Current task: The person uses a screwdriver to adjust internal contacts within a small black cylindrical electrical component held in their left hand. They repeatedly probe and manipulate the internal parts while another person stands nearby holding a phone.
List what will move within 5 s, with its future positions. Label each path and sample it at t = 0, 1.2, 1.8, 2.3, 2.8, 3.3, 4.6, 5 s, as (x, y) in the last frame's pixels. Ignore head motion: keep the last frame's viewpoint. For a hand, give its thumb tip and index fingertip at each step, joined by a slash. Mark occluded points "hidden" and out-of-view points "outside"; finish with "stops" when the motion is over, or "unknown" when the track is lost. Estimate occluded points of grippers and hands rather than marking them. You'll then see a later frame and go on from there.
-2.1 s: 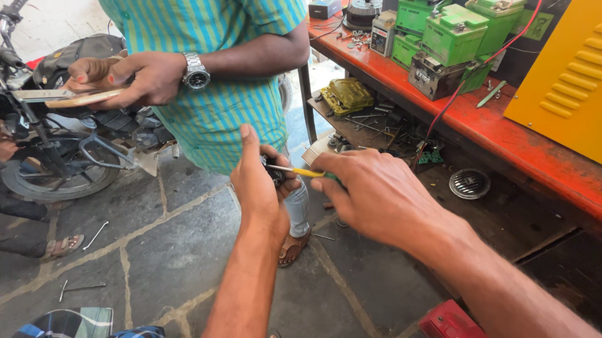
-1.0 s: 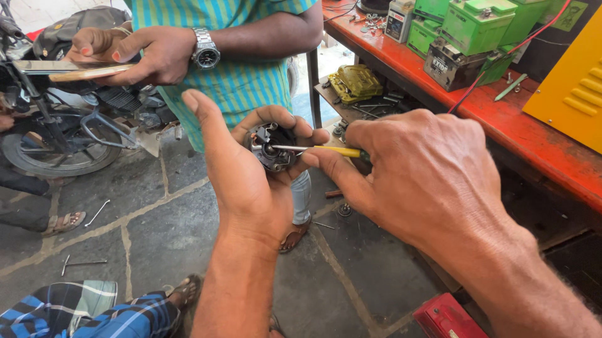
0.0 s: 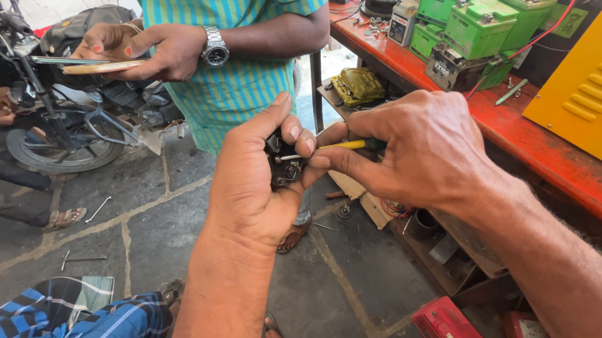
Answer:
black round electrical component: (283, 160) (235, 140) (236, 149) (233, 147) (236, 143) (235, 150) (213, 149) (218, 146)
green and yellow screwdriver: (363, 144) (310, 178) (295, 211) (268, 185) (293, 204) (263, 176) (320, 153) (244, 222)
left hand: (279, 95)/(285, 129) (158, 89)/(227, 114) (168, 112)/(223, 128) (142, 113)/(226, 123) (147, 110)/(234, 119) (140, 117)/(232, 133) (174, 110)/(206, 112) (163, 101)/(205, 111)
right hand: (318, 168)/(327, 147) (313, 201)/(294, 161) (297, 257)/(282, 183) (303, 246)/(284, 181) (295, 247)/(287, 191) (296, 225)/(293, 198) (328, 173)/(371, 154) (249, 264)/(266, 238)

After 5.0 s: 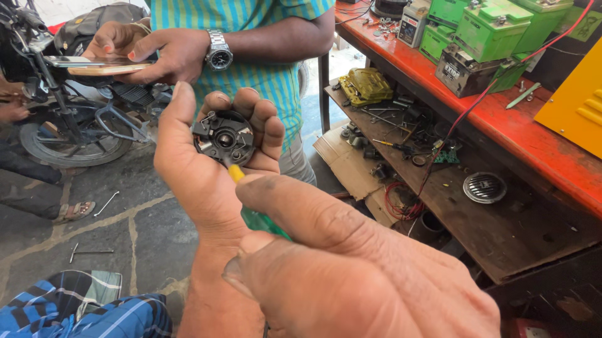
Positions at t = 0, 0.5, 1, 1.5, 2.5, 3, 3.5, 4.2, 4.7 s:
black round electrical component: (225, 138) (251, 143) (241, 134) (242, 131) (260, 138) (256, 135) (255, 134) (250, 136) (251, 135)
green and yellow screwdriver: (252, 212) (258, 191) (264, 191) (280, 184) (305, 173) (319, 175) (297, 168) (293, 163) (316, 163)
left hand: (171, 91)/(212, 103) (218, 104)/(243, 119) (186, 95)/(232, 105) (198, 94)/(241, 99) (220, 105)/(272, 106) (190, 97)/(266, 94) (202, 95)/(269, 93) (224, 99)/(265, 105) (224, 96)/(264, 107)
right hand: (257, 255)/(275, 229) (250, 243)/(253, 213) (277, 261)/(260, 211) (276, 211)/(296, 168) (313, 205)/(314, 162) (330, 205)/(336, 154) (327, 228)/(313, 178) (321, 214)/(307, 169) (340, 189)/(337, 147)

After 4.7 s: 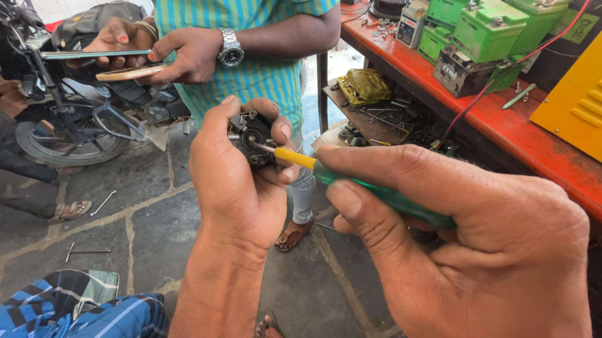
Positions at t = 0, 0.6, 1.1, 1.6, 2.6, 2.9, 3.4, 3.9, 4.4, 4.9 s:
black round electrical component: (252, 138) (243, 138) (251, 136) (254, 137) (233, 136) (234, 135) (245, 136) (243, 148) (223, 151) (227, 153)
green and yellow screwdriver: (317, 166) (307, 194) (314, 186) (327, 195) (284, 178) (281, 175) (302, 175) (301, 180) (311, 178) (312, 183)
left hand: (226, 99)/(265, 111) (213, 100)/(256, 107) (225, 92)/(269, 109) (233, 95)/(273, 114) (208, 95)/(249, 105) (209, 93)/(250, 104) (225, 88)/(266, 113) (224, 109)/(261, 126) (187, 105)/(239, 120) (169, 95)/(243, 124)
right hand: (340, 192)/(338, 150) (317, 225)/(295, 173) (317, 213)/(299, 167) (339, 243)/(310, 162) (310, 225)/(283, 167) (307, 228)/(285, 171) (312, 200)/(300, 165) (305, 201)/(294, 183) (328, 214)/(310, 168) (320, 215)/(304, 177)

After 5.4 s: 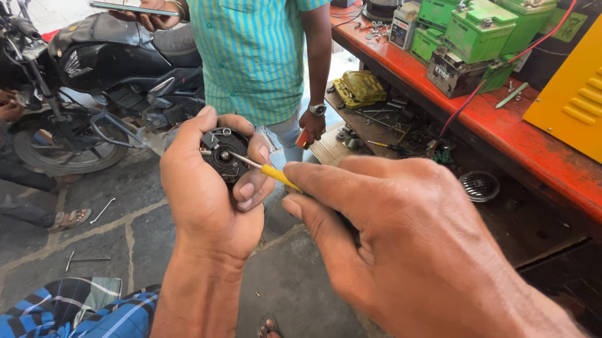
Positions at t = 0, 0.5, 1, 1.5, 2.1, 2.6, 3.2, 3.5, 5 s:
black round electrical component: (226, 155) (230, 160) (250, 167) (251, 170) (232, 157) (234, 155) (259, 170) (259, 175) (226, 174)
green and yellow screwdriver: (293, 185) (301, 188) (317, 184) (331, 190) (298, 200) (288, 204) (289, 201) (308, 222) (269, 206)
left hand: (202, 113)/(238, 128) (208, 118)/(242, 133) (229, 124)/(263, 141) (224, 129)/(257, 142) (192, 117)/(241, 124) (194, 115)/(243, 121) (241, 132)/(271, 147) (243, 140)/(272, 151) (200, 145)/(238, 143)
right hand: (304, 214)/(289, 178) (301, 204)/(295, 185) (327, 202)/(337, 192) (330, 211)/(334, 185) (308, 228)/(286, 179) (304, 242)/(283, 190) (310, 243)/(297, 199) (314, 249)/(304, 203) (293, 247)/(274, 199)

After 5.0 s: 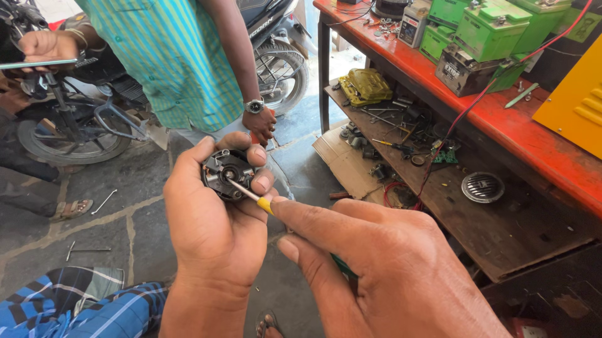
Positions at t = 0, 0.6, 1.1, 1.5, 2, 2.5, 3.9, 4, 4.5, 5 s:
black round electrical component: (229, 175) (240, 171) (241, 165) (241, 165) (252, 169) (260, 187) (247, 189) (248, 190) (256, 195) (260, 196)
green and yellow screwdriver: (272, 210) (271, 201) (312, 227) (300, 230) (306, 236) (288, 218) (321, 236) stops
left hand: (204, 144)/(242, 143) (221, 133)/(257, 136) (227, 124)/(260, 141) (227, 126)/(257, 139) (236, 132)/(263, 133) (240, 146)/(269, 156) (217, 172)/(249, 157) (217, 174)/(248, 157) (244, 180)/(260, 160) (253, 186)/(261, 165)
right hand: (296, 253)/(277, 203) (305, 253)/(282, 202) (323, 273)/(289, 199) (312, 269)/(292, 211) (324, 278)/(298, 212) (318, 275)/(303, 218) (312, 260)/(326, 186) (309, 260)/(325, 186) (311, 262)/(327, 189) (315, 260)/(331, 191)

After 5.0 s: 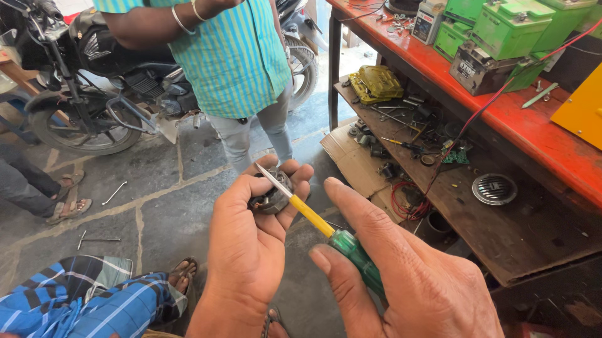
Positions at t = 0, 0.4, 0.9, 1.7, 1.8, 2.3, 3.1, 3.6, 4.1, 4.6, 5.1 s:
black round electrical component: (270, 192) (270, 197) (204, 161) (200, 162) (204, 163) (216, 183) (216, 184) (221, 189) (189, 190) (202, 177) (204, 169)
green and yellow screwdriver: (333, 235) (334, 235) (307, 216) (262, 208) (262, 208) (259, 213) (286, 226) (270, 224) (292, 209) (302, 211) (322, 203)
left hand: (264, 181)/(272, 161) (260, 186)/(272, 162) (156, 135)/(190, 122) (135, 131)/(187, 120) (170, 141)/(192, 121) (201, 168)/(213, 145) (195, 163)/(217, 147) (211, 184)/(213, 160) (169, 186)/(178, 161) (189, 171)/(203, 137) (190, 170)/(204, 129)
right hand: (324, 256)/(342, 188) (326, 259)/(344, 187) (303, 243)/(298, 180) (280, 244)/(267, 194) (280, 244)/(268, 195) (283, 251)/(272, 206) (283, 249)/(280, 208) (290, 268)/(284, 212) (285, 238)/(281, 182) (293, 234)/(295, 183) (312, 224)/(317, 176)

